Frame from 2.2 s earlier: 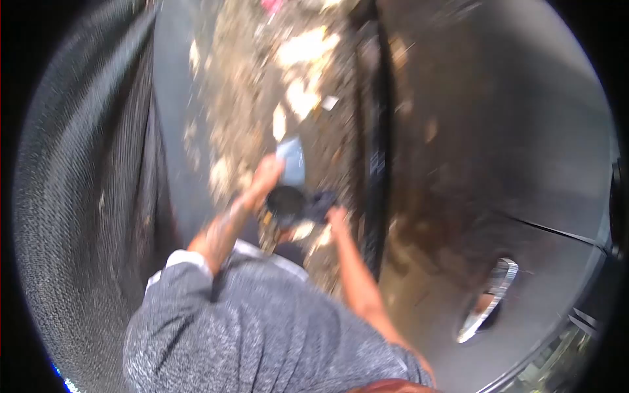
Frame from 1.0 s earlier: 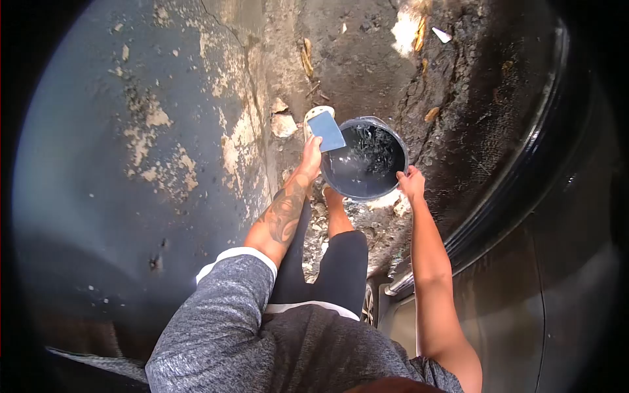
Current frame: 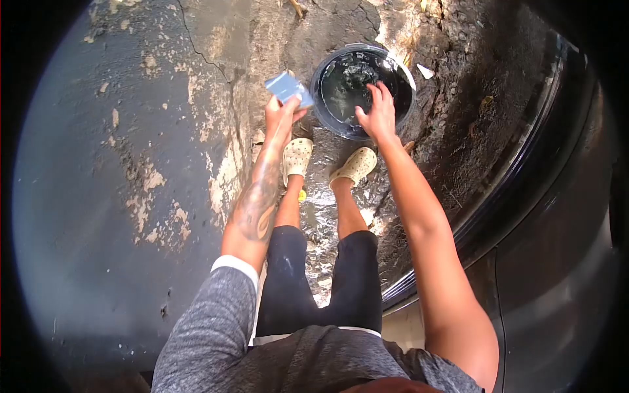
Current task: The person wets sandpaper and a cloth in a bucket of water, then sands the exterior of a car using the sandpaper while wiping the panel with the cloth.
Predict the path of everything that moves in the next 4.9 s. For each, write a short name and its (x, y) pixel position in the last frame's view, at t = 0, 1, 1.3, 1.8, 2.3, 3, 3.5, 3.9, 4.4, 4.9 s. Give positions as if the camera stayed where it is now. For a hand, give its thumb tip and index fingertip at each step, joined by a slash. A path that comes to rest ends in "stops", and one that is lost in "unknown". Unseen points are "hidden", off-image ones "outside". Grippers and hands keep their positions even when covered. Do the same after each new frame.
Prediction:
blue-grey folded sandpaper: (289, 90) hidden hidden (498, 91) (414, 292) (589, 261) hidden (297, 148) (276, 181) (444, 255)
left hand: (294, 96)/(293, 91) (369, 79)/(388, 67) (370, 118)/(387, 115) (470, 99)/(491, 93) (399, 289)/(413, 277) unknown
right hand: (358, 109)/(370, 85) outside unknown

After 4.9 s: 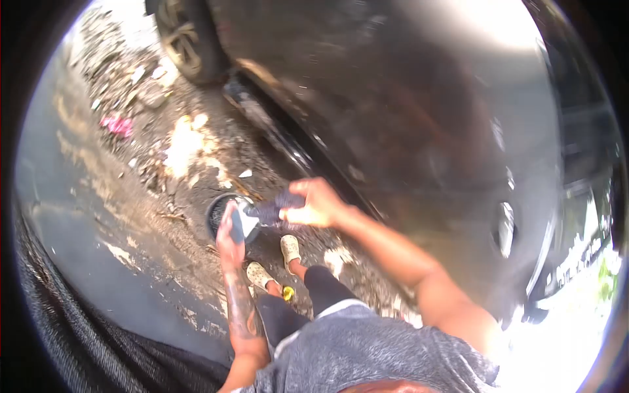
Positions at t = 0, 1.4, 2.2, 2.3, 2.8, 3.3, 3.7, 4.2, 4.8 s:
blue-grey folded sandpaper: (243, 223) hidden (402, 150) (413, 152) (392, 150) (424, 102) (423, 117) hidden hidden
black cloth: (274, 209) (538, 97) (540, 81) (539, 79) (545, 96) (549, 99) (548, 96) (546, 96) (541, 89)
left hand: (231, 219)/(234, 203) (435, 166)/(420, 144) (395, 149)/(397, 142) (407, 155)/(400, 144) (399, 152)/(392, 137) (434, 111)/(414, 82) (429, 114)/(417, 83) (449, 100)/(427, 66) (460, 93)/(438, 54)
right hand: (288, 214)/(289, 201) (539, 101)/(557, 78) (537, 86)/(554, 64) (536, 85)/(553, 65) (538, 104)/(560, 86) (543, 107)/(565, 87) (542, 103)/(561, 83) (540, 104)/(561, 86) (537, 104)/(554, 83)

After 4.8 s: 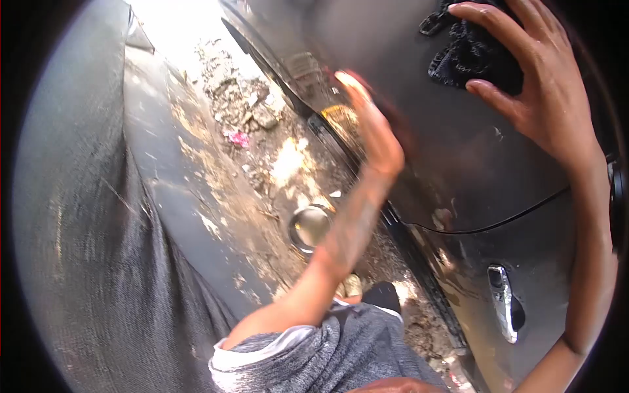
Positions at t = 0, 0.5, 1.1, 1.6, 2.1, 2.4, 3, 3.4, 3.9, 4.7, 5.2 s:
blue-grey folded sandpaper: hidden (344, 71) hidden hidden (328, 47) (331, 47) (337, 58) (401, 122) (339, 51) (383, 102) (415, 150)
black cloth: (474, 54) (475, 59) (472, 47) (472, 46) (476, 46) (474, 46) (470, 44) (468, 44) (466, 42) (469, 47) (468, 53)
left hand: (386, 120)/(362, 86) (363, 82)/(340, 58) (366, 79)/(336, 53) (375, 94)/(355, 56) (328, 50)/(315, 32) (331, 45)/(318, 28) (343, 57)/(319, 37) (383, 102)/(359, 65) (346, 57)/(337, 35) (361, 72)/(338, 49) (424, 154)/(396, 107)
right hand: (498, 89)/(480, 23) (492, 86)/(477, 23) (494, 92)/(477, 26) (493, 90)/(477, 27) (491, 93)/(474, 25) (493, 93)/(475, 26) (492, 76)/(462, 10) (492, 78)/(459, 15) (491, 94)/(470, 35) (483, 82)/(465, 29) (487, 85)/(469, 31)

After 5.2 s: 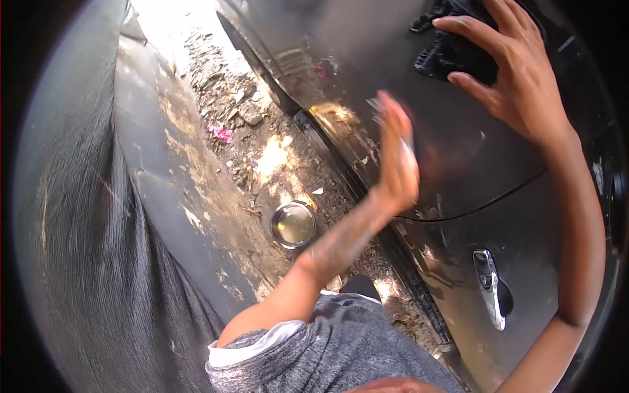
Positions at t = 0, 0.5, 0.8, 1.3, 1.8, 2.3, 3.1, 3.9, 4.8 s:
blue-grey folded sandpaper: (403, 138) (379, 116) (355, 85) (362, 88) (355, 69) (365, 78) hidden (407, 144) (335, 69)
left hand: (412, 140)/(386, 98) (386, 116)/(363, 89) (361, 94)/(348, 66) (360, 90)/(348, 58) (356, 68)/(335, 49) (376, 88)/(362, 50) (357, 68)/(332, 45) (398, 130)/(379, 87) (338, 69)/(315, 48)
right hand: (473, 78)/(459, 31) (472, 65)/(443, 21) (470, 67)/(439, 22) (470, 71)/(441, 26) (471, 70)/(443, 25) (474, 71)/(447, 25) (471, 74)/(444, 26) (472, 74)/(441, 24) (483, 66)/(463, 45)

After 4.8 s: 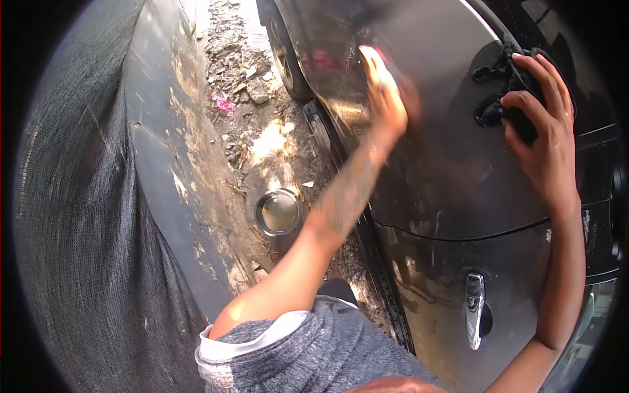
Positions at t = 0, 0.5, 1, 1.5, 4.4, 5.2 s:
blue-grey folded sandpaper: (384, 74) (405, 130) (376, 77) hidden hidden hidden
left hand: (388, 75)/(371, 47) (411, 134)/(395, 98) (381, 73)/(361, 52) (399, 97)/(388, 66) (400, 78)/(402, 60) (412, 114)/(406, 79)

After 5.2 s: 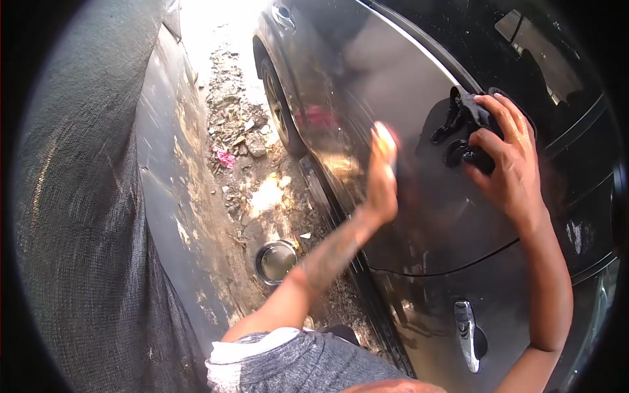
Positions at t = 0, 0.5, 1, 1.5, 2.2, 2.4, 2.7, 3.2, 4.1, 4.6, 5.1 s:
blue-grey folded sandpaper: hidden (376, 126) (400, 193) (363, 97) (357, 87) (388, 153) (388, 149) (386, 132) (381, 101) (363, 55) (378, 96)
left hand: (389, 166)/(382, 135) (391, 146)/(379, 117) (398, 166)/(388, 134) (374, 114)/(362, 85) (377, 110)/(362, 92) (387, 138)/(379, 107) (392, 130)/(377, 103) (387, 79)/(372, 67) (393, 108)/(384, 76) (381, 68)/(368, 48) (392, 108)/(389, 78)
right hand: (480, 162)/(483, 140) (489, 151)/(495, 132) (485, 152)/(488, 135) (486, 153)/(489, 136) (481, 156)/(485, 138) stops

